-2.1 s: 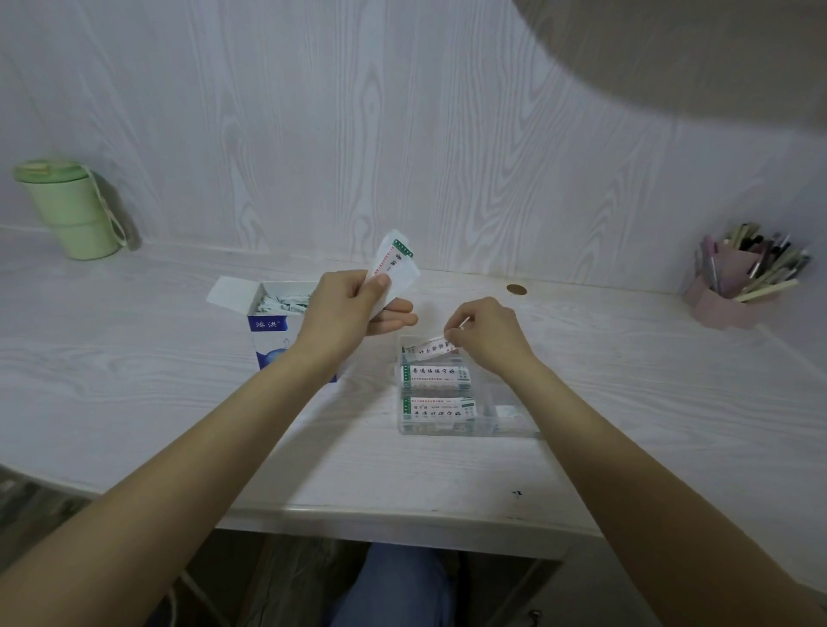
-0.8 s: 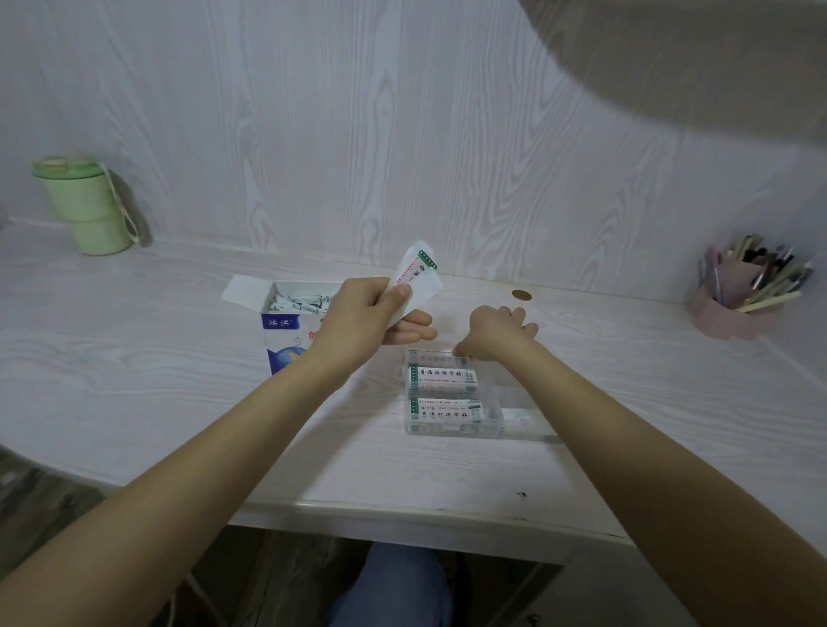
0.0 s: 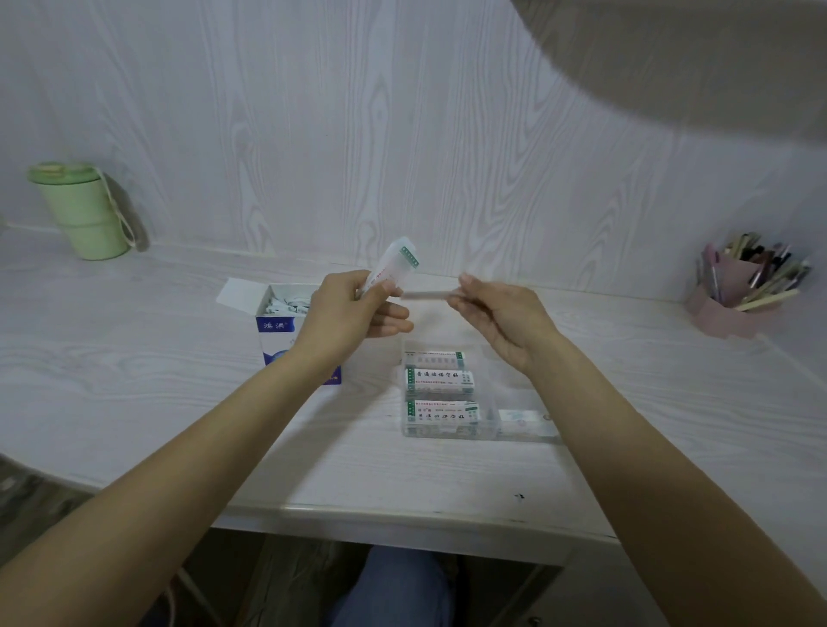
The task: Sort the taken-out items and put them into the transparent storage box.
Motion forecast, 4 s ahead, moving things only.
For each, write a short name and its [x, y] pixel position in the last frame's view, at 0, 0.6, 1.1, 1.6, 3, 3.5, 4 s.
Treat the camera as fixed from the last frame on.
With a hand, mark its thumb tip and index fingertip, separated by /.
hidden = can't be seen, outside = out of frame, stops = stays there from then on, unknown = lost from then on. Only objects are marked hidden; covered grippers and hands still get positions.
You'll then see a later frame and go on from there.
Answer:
bunch of wrapped bandages: [390, 269] [393, 269] [417, 299] hidden hidden hidden hidden
wrapped bandage strip: [432, 295] [429, 353] [436, 358] [436, 358] hidden hidden hidden
wrapped bandage strip: hidden hidden [421, 310] [442, 312] [435, 358] hidden hidden
wrapped bandage strip: hidden hidden hidden [406, 284] [439, 315] [434, 356] [435, 356]
left hand: [387, 282]/[399, 292] [394, 283]/[402, 295] [414, 297]/[429, 317] [393, 288]/[409, 310] [428, 314]/[430, 321] [400, 341]/[414, 338] [402, 321]/[424, 309]
right hand: [459, 281]/[457, 290] [437, 353]/[439, 353] [428, 306]/[428, 303] [445, 313]/[446, 311] [450, 314]/[447, 310] [456, 342]/[447, 346] [448, 315]/[435, 319]

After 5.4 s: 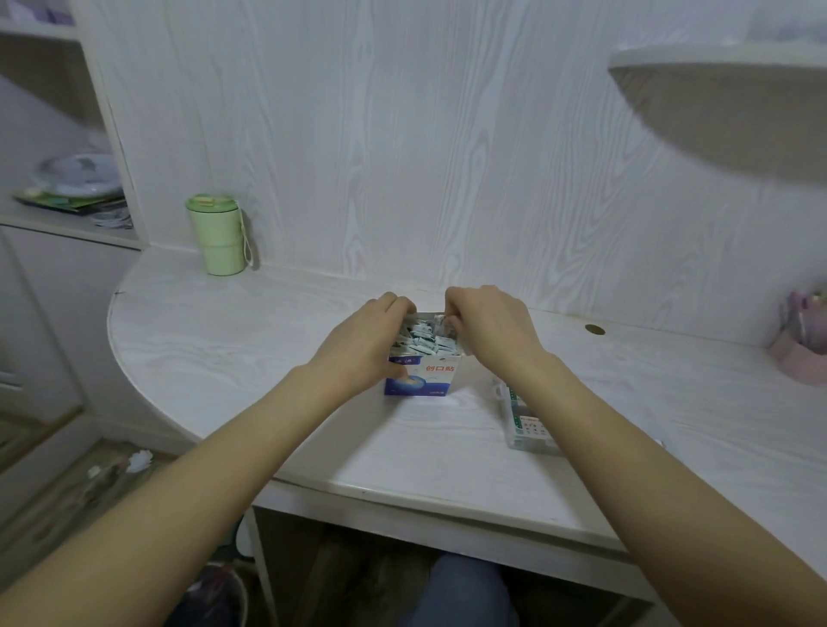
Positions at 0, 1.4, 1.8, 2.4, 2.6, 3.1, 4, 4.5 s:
bunch of wrapped bandages: hidden [531, 344] [538, 362] [526, 365] [522, 363] [502, 352] [521, 368] [505, 353]
wrapped bandage strip: hidden hidden hidden [555, 398] [568, 395] [575, 413] [560, 429] [560, 429]
left hand: [412, 373]/[414, 311] [526, 349]/[530, 348] [540, 380]/[541, 363] [536, 389]/[533, 368] [532, 390]/[533, 373] [511, 374]/[513, 360] [537, 389]/[545, 373] [520, 371]/[516, 352]
right hand: [458, 310]/[455, 315] [552, 367]/[559, 335] [559, 382]/[576, 377] [562, 389]/[569, 391] [577, 384]/[595, 402] [583, 400]/[581, 398] [541, 374]/[542, 364] [546, 380]/[550, 363]

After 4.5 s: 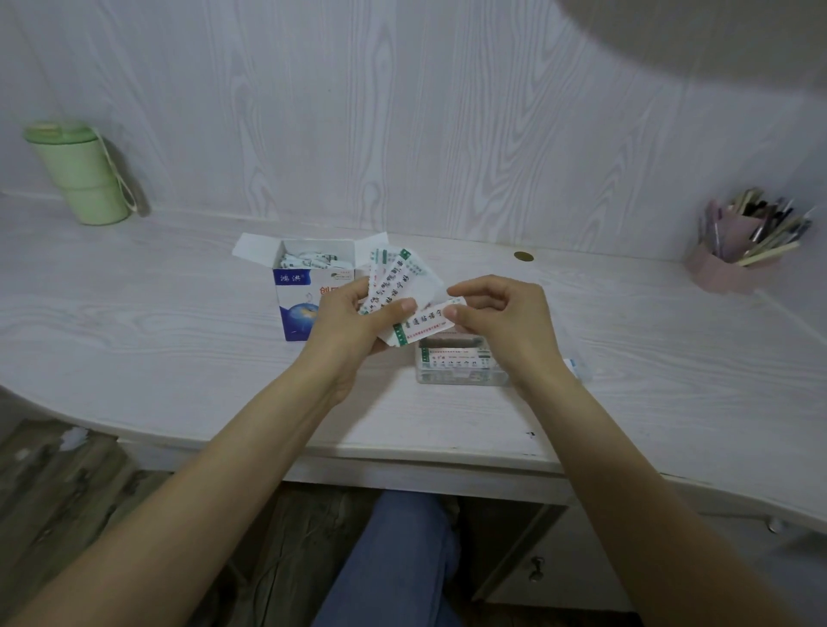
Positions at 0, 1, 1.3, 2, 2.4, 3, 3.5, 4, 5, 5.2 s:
bunch of wrapped bandages: [398, 283] [389, 268] [384, 261] [375, 241] [377, 244] [406, 261] [408, 252] [400, 229] [392, 236] [397, 242]
wrapped bandage strip: [429, 321] [458, 357] stops
wrapped bandage strip: hidden [409, 297] [430, 283] [440, 306] [439, 311] [449, 304] [449, 304] [449, 304] hidden hidden
wrapped bandage strip: hidden hidden hidden hidden hidden hidden [441, 272] [447, 263] [441, 304] [452, 305]
left hand: [415, 302]/[410, 281] [415, 295]/[410, 273] [398, 269]/[402, 269] [386, 248]/[391, 249] [391, 253]/[396, 253] [414, 267]/[425, 272] [423, 275]/[428, 273] [408, 251]/[413, 246] [402, 253]/[406, 250] [409, 260]/[413, 259]
right hand: [446, 310]/[450, 291] [432, 273]/[430, 274] [452, 268]/[457, 268] [457, 301]/[451, 297] [465, 303]/[450, 306] [427, 275]/[432, 256] [445, 270]/[450, 264] [457, 265]/[456, 258] [441, 302]/[445, 305] [438, 286]/[442, 292]

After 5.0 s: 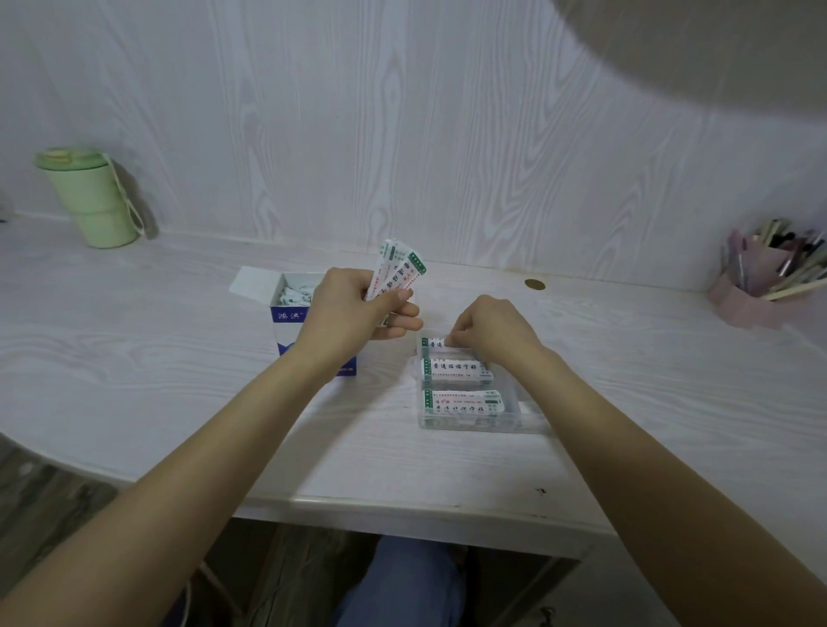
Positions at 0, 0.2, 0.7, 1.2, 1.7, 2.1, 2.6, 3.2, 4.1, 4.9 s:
bunch of wrapped bandages: [395, 274] [401, 279] [435, 321] [446, 313] hidden hidden hidden hidden hidden hidden
wrapped bandage strip: hidden hidden hidden [461, 331] [470, 339] [486, 325] [484, 326] [454, 362] stops
wrapped bandage strip: hidden hidden hidden hidden [453, 300] [454, 297] [444, 289] [414, 294] [449, 314] [448, 345]
left hand: [405, 291]/[410, 288] [412, 299]/[417, 298] [436, 308]/[451, 327] [458, 325]/[462, 316] [469, 310]/[474, 328] [471, 329]/[477, 317] [460, 317]/[464, 317] [409, 306]/[423, 324] [449, 315]/[456, 320] [418, 327]/[438, 326]
right hand: [447, 337]/[451, 340] [444, 321]/[448, 326] [448, 313]/[450, 292] [472, 311]/[491, 320] [483, 324]/[489, 300] [500, 317]/[494, 299] [499, 323]/[492, 316] [465, 350]/[462, 349] [473, 306]/[471, 306] [472, 335]/[466, 337]

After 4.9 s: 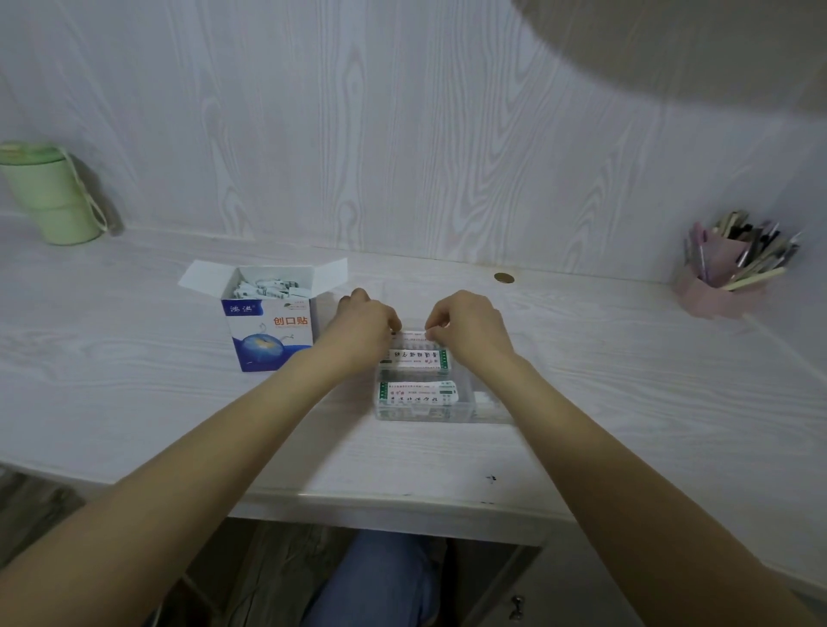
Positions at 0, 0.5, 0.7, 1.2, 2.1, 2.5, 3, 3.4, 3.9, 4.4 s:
blue and white bandage carton: [270, 319] [270, 319] [270, 319] [270, 319] [258, 337] [264, 327] [234, 312] stops
bunch of wrapped bandages: hidden hidden hidden hidden hidden [283, 283] [295, 256] [363, 269] [368, 296] [357, 265]
left hand: [378, 320]/[400, 319] [397, 310]/[403, 302] [353, 281]/[361, 255] [267, 332]/[259, 238] [261, 347]/[258, 272] [263, 333]/[261, 257] [292, 255]/[299, 213] [360, 279]/[363, 293] [361, 290]/[379, 301] [346, 263]/[365, 273]
right hand: [433, 328]/[427, 330] [433, 301]/[421, 301] [403, 273]/[384, 274] [308, 275]/[305, 279] [301, 287]/[303, 283] [301, 251]/[302, 255] [312, 236]/[311, 245] [350, 269]/[355, 265] [379, 310]/[391, 283] [436, 308]/[435, 304]

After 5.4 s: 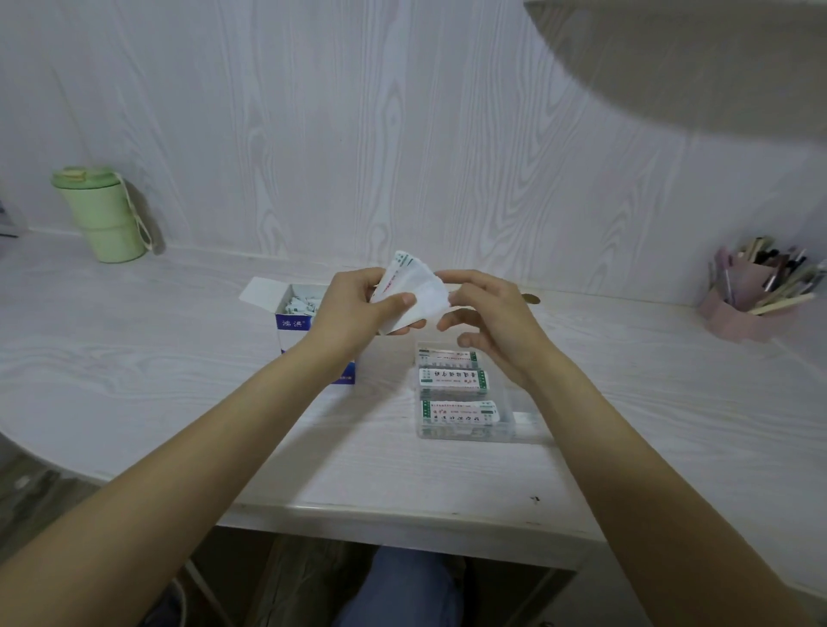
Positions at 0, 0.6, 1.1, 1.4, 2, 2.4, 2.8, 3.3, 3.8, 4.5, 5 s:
bunch of wrapped bandages: [410, 290] [406, 288] [402, 287] [387, 275] [396, 276] [398, 274] [413, 290] [395, 291] stops
wrapped bandage strip: hidden [429, 320] [436, 324] [443, 312] [444, 352] [442, 354] [450, 355] [450, 355] [450, 355] hidden hidden
wrapped bandage strip: hidden hidden hidden hidden hidden hidden [423, 307] [420, 324] [441, 312] [450, 349] [443, 355]
left hand: [411, 296]/[415, 284] [417, 312]/[412, 279] [414, 306]/[409, 284] [396, 294]/[389, 270] [403, 295]/[394, 275] [404, 293]/[398, 269] [408, 288]/[418, 290] [409, 300]/[403, 282] [402, 289]/[406, 289] [395, 284]/[399, 276] [402, 284]/[405, 279]
right hand: [448, 297]/[428, 285] [437, 305]/[441, 295] [443, 311]/[449, 303] [468, 293]/[461, 308] [454, 348]/[448, 346] [450, 346]/[446, 343] [432, 303]/[435, 299] [435, 316]/[437, 297] [455, 306]/[465, 296] [475, 339]/[454, 336] [443, 333]/[440, 335]

